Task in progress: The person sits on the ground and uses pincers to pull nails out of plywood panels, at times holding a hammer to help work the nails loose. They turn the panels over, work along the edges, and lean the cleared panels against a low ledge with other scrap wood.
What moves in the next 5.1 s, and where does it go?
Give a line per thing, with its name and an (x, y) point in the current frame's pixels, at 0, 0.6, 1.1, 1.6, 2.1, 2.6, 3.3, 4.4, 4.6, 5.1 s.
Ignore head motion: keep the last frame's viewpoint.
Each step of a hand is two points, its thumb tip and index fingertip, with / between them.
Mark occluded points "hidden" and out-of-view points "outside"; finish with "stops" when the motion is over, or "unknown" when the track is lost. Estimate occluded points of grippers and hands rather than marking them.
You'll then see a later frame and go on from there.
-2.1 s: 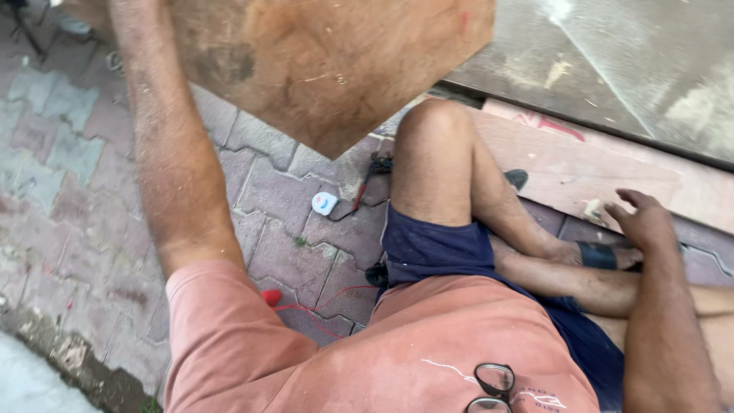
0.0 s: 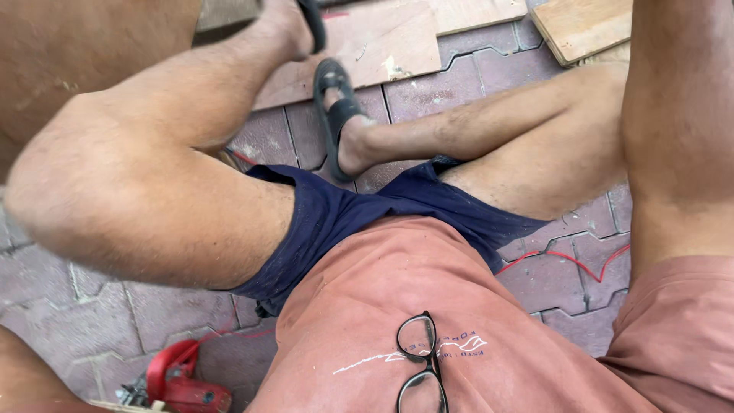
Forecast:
brown plywood panel: (80, 52) (80, 140) (62, 122) outside outside outside outside outside outside outside
left hand: (144, 138)/(103, 153) (281, 257)/(266, 275) (300, 231)/(284, 249) outside outside outside outside outside outside outside
right hand: (435, 40)/(441, 6) (384, 82)/(381, 59) (288, 18)/outside (314, 41)/(295, 30) (288, 13)/(290, 20) (535, 28)/(535, 49) (629, 79)/(628, 96) outside outside outside

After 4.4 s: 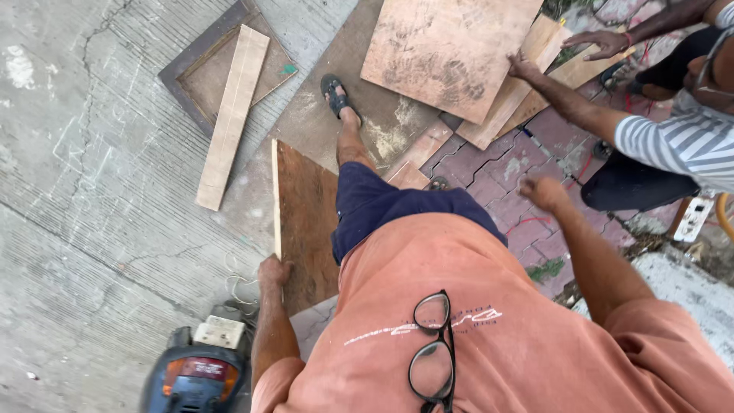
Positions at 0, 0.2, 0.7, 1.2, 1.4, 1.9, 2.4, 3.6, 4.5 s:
brown plywood panel: (305, 227) (283, 185) outside outside outside outside outside outside hidden
left hand: (295, 263)/(279, 261) (270, 218)/(259, 214) (189, 58)/(191, 55) outside outside outside outside outside outside
right hand: (511, 186)/(517, 177) (491, 145)/(500, 137) (438, 99)/(449, 93) (340, 5)/(351, 8) (309, 31)/(322, 36) (197, 45)/(209, 63) (210, 58)/(218, 72) outside outside

